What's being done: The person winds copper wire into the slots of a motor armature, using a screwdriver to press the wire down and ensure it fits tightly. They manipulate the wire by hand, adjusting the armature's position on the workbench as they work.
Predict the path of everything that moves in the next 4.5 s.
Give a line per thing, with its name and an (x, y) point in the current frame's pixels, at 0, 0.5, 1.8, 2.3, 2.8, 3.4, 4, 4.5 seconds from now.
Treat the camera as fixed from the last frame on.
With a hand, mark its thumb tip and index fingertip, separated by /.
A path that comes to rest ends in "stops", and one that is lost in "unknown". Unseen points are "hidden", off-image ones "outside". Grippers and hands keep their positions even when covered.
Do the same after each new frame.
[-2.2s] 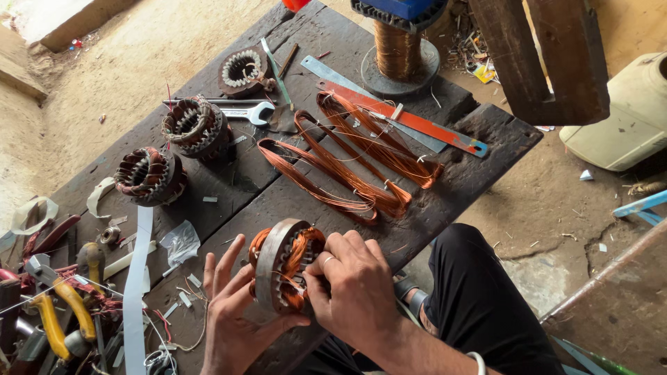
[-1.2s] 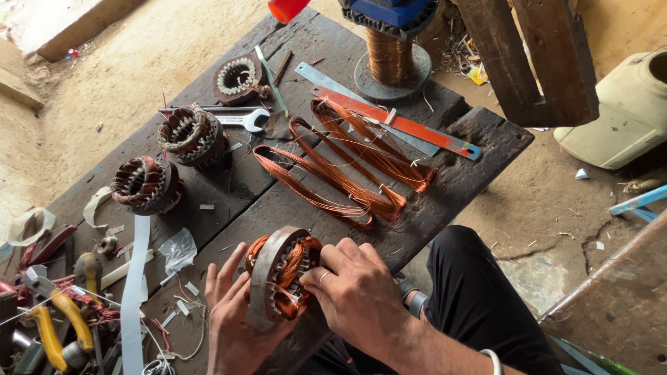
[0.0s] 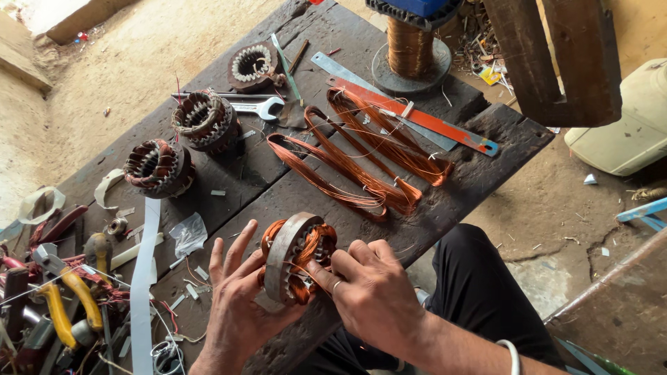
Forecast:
metal motor stator with bright copper windings: (297, 258) (299, 255) (297, 255) (298, 256) (298, 255) (301, 256) (310, 267) (309, 254)
left hand: (305, 303)/(296, 265) (303, 300)/(295, 268) (316, 295)/(294, 258) (310, 295)/(293, 253) (311, 293)/(292, 254) (312, 293)/(294, 260) (315, 316)/(289, 267) (319, 305)/(294, 258)
right hand: (331, 287)/(312, 263) (318, 292)/(313, 261) (318, 290)/(314, 264) (321, 292)/(317, 266) (320, 291)/(317, 265) (340, 298)/(335, 271) outside outside

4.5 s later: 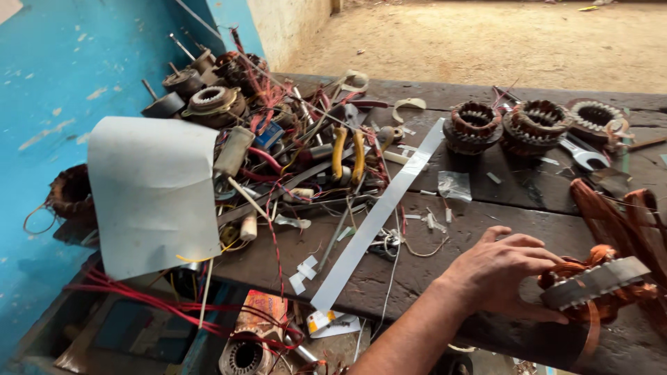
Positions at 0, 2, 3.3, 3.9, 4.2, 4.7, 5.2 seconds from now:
small white insulation strip: hidden hidden outside (637, 314) (615, 311) (621, 312) (627, 313)
left hand: (557, 326)/(564, 274) (560, 297)/(578, 251) (574, 317)/(594, 278) (568, 314)/(585, 276) (570, 316)/(589, 279) (570, 318)/(588, 281) (572, 316)/(594, 276)
right hand: (397, 363)/(378, 333) outside outside (641, 323)/(648, 319) (624, 321)/(627, 317) (619, 318)/(626, 318) (631, 325)/(635, 318)

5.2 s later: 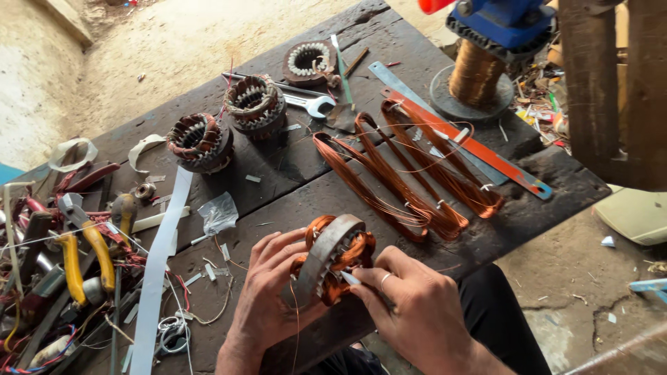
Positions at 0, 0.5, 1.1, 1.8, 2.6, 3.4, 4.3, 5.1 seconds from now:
right hand: (354, 288)/(358, 277) (355, 284)/(363, 278) (345, 279)/(358, 276) (349, 277)/(366, 273) (357, 290)/(355, 277) (361, 291)/(381, 294) (351, 295)/(359, 276) (356, 282)/(382, 226)

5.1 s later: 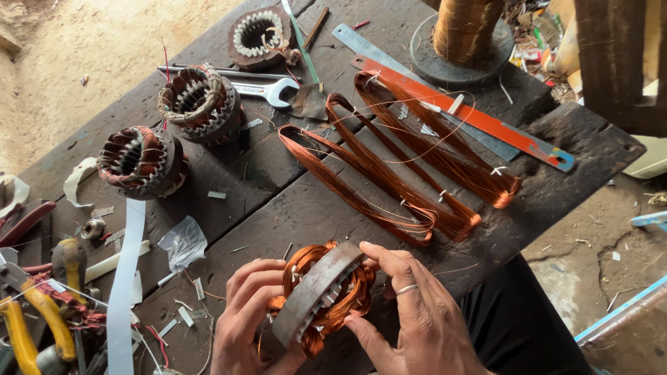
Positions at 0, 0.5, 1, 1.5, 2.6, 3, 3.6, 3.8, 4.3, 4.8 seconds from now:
metal motor stator with bright copper windings: (322, 295) (317, 300) (317, 297) (311, 298) (310, 294) (313, 303) stops
green-handled screwdriver: hidden hidden outside outside (645, 374) (600, 371) (403, 327) (393, 318) (374, 304) (386, 321)
left hand: (308, 335)/(300, 292) (306, 328)/(295, 293) (307, 342)/(295, 291) (316, 347)/(298, 298) (289, 328)/(269, 280) (290, 343)/(278, 291) (298, 350)/(286, 292) (296, 356)/(290, 293) (297, 352)/(293, 291) (307, 349)/(295, 289)
right hand: (351, 317)/(372, 247) (353, 313)/(364, 243) (347, 303)/(366, 245) (376, 353)/(392, 296) (630, 369)/(633, 352) outside/(642, 374) (391, 353)/(392, 331) (406, 348)/(398, 329) (388, 331)/(375, 305) (394, 328)/(397, 320)

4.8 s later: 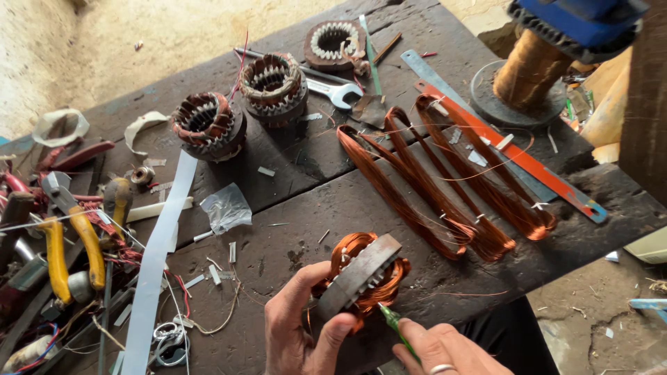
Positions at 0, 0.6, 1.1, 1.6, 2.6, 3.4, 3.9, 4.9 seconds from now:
metal motor stator with bright copper windings: (361, 279) (353, 280) (349, 290) (362, 273) (361, 279) (364, 283) (357, 279) (325, 258)
green-handled screwdriver: (398, 328) (480, 361) (340, 361) (378, 303) (379, 308) (504, 311) (517, 324) (521, 322)
left hand: (356, 314)/(343, 264) (335, 312)/(327, 268) (331, 323)/(322, 277) (349, 306)/(330, 265) (346, 306)/(330, 273) (347, 306)/(328, 267) (325, 299)/(284, 251) (324, 296)/(325, 257)
right hand: (411, 332)/(413, 327) outside/(512, 347) outside/(382, 347) (415, 352)/(397, 304) (417, 357)/(398, 315) (513, 329)/(504, 292) (530, 340)/(516, 300) (527, 372)/(515, 318)

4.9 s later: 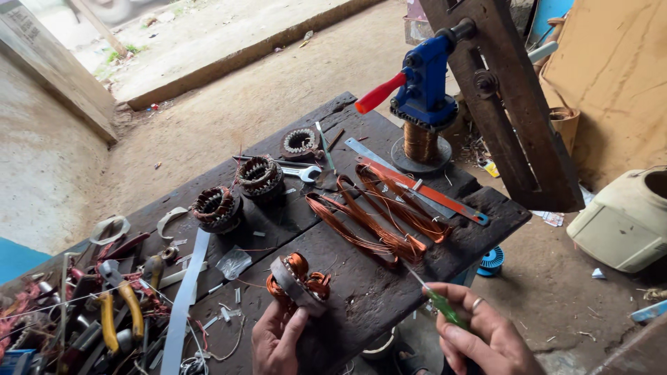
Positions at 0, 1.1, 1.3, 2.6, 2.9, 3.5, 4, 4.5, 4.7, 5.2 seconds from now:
metal motor stator with bright copper windings: (298, 284) (303, 309) (304, 309) (313, 355) (314, 354) (305, 352) (308, 308) (303, 304) (310, 304) (305, 312)
green-handled screwdriver: (440, 302) (354, 325) (350, 339) hidden hidden hidden hidden hidden hidden outside
left hand: (301, 311)/(299, 285) (301, 335)/(304, 302) (297, 333)/(303, 304) outside/(314, 360) outside/(317, 363) outside/(314, 361) (319, 357)/(306, 312) (313, 347)/(296, 307) (305, 349)/(290, 305) (267, 306)/(274, 290)
right hand: (441, 331)/(428, 296) (343, 339)/(337, 334) (336, 344)/(333, 337) unknown

